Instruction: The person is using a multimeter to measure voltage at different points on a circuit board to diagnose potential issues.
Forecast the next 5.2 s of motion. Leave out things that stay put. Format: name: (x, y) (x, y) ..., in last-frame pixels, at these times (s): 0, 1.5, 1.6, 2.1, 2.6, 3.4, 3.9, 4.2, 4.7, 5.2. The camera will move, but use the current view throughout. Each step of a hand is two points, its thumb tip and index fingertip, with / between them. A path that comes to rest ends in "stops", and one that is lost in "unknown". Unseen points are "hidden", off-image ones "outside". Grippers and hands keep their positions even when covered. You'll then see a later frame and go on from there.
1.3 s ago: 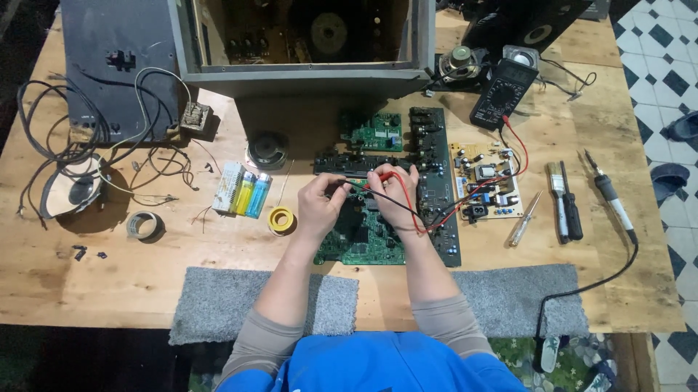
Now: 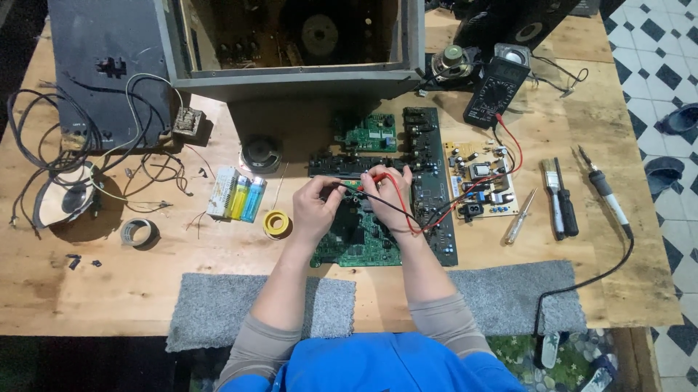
black multimeter probe: (335, 185) (336, 186) (336, 187) (335, 192) (352, 199) stops
red multimeter probe: (371, 182) (372, 184) (372, 184) (374, 185) (376, 185) (376, 184) (379, 193) (382, 198) (377, 202) (378, 203)
left hand: (342, 187)/(341, 182) (344, 187)/(343, 183) (344, 188)/(342, 183) (346, 188)/(344, 186) (361, 197)/(361, 193) (365, 204)/(367, 198) (363, 201)/(361, 197) stops
right hand: (364, 174)/(366, 184) (366, 173)/(368, 181) (368, 173)/(370, 183) (368, 174)/(371, 184) (365, 175)/(369, 187) (363, 176)/(367, 185) (369, 192)/(373, 194) (369, 199)/(374, 198) (365, 202)/(368, 200) (368, 203)/(370, 202)

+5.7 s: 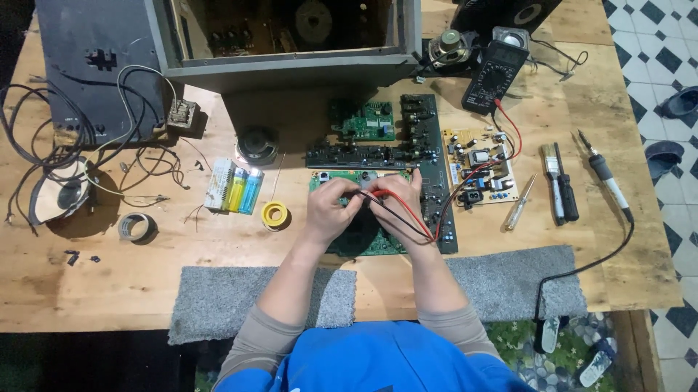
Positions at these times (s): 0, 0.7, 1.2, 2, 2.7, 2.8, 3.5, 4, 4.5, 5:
black multimeter probe: (352, 193) (352, 193) (335, 198) (315, 195) (315, 194) (314, 195) (327, 199) stops
red multimeter probe: (376, 194) (375, 194) (366, 192) (342, 204) (340, 211) (340, 213) (355, 200) (354, 200) (356, 200) (360, 197)
left hand: (361, 192)/(359, 191) (359, 192)/(358, 191) (346, 197)/(346, 194) (321, 191)/(319, 193) (319, 190)/(318, 192) (319, 189)/(317, 193) (336, 194)/(334, 193) (335, 193)/(332, 192) (341, 195)/(339, 193) (341, 195)/(339, 193)
right hand: (365, 195)/(369, 195) (366, 198)/(368, 196) (361, 194)/(363, 191) (339, 209)/(336, 202) (332, 213)/(328, 202) (332, 212)/(329, 201) (346, 200)/(347, 197) (346, 201)/(344, 199) (349, 199)/(350, 197) (352, 196)/(354, 195)

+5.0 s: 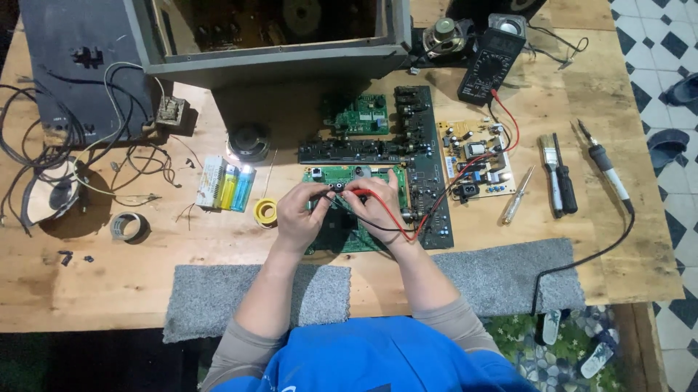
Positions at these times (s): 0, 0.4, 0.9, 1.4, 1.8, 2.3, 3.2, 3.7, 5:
black multimeter probe: (321, 196) (322, 196) (324, 197) (324, 199) (325, 199) (331, 200) (334, 201) (328, 198) (315, 191)
red multimeter probe: (352, 193) (351, 193) (355, 193) (359, 192) (360, 192) (364, 190) (366, 188) (366, 189) (346, 199)
left hand: (331, 192)/(329, 189) (332, 192)/(330, 189) (335, 194)/(333, 189) (336, 195)/(334, 190) (338, 196)/(335, 191) (342, 198)/(340, 193) (346, 198)/(343, 193) (336, 196)/(335, 192) (326, 190)/(322, 186)

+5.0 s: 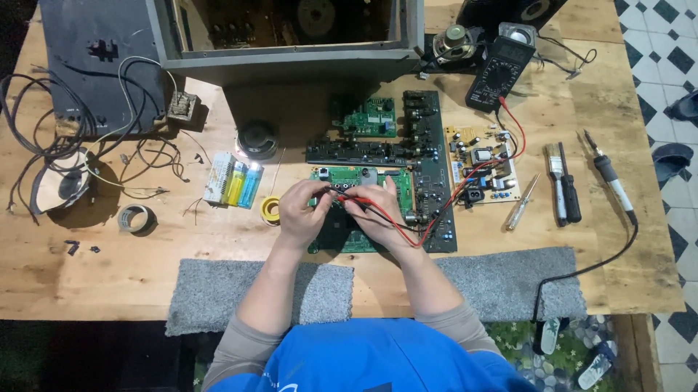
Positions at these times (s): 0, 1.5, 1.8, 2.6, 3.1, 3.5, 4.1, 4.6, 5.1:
left hand: (334, 189)/(330, 185) (327, 187)/(324, 187) (320, 185)/(317, 187) (323, 187)/(320, 187) (317, 184)/(315, 184) (324, 188)/(321, 187) (325, 186)/(325, 186) (325, 188)/(322, 186) (330, 188)/(329, 183)
right hand: (347, 203)/(345, 196) (339, 208)/(339, 201) (337, 210)/(333, 204) (333, 210)/(332, 203) (335, 206)/(333, 200) (334, 210)/(332, 204) (334, 210)/(334, 204) (345, 198)/(348, 198) (344, 197)/(347, 194)

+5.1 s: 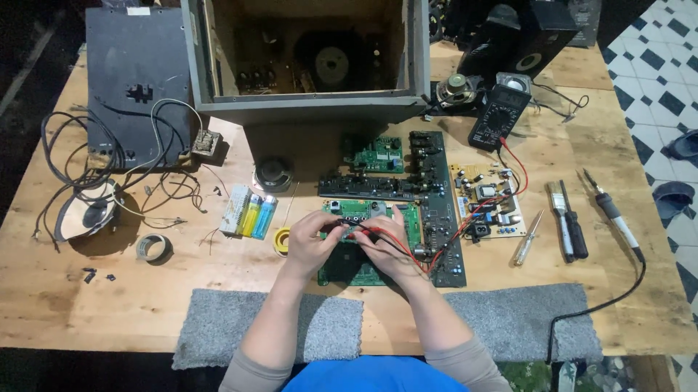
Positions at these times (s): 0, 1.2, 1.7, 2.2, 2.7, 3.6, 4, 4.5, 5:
black multimeter probe: (334, 224) (342, 228) (339, 230) (334, 231) (342, 235) (338, 237) stops
left hand: (343, 224)/(342, 219) (350, 228)/(350, 223) (351, 232)/(347, 226) (342, 231)/(340, 228) (350, 237)/(350, 232) (345, 238)/(346, 235) stops
right hand: (356, 233)/(358, 230) (357, 234)/(359, 232) (355, 238)/(357, 235) (354, 239)/(358, 234) (356, 241)/(356, 240) (353, 240)/(358, 241) (355, 242)/(357, 243) (353, 243)/(356, 242) (348, 246)/(352, 247)

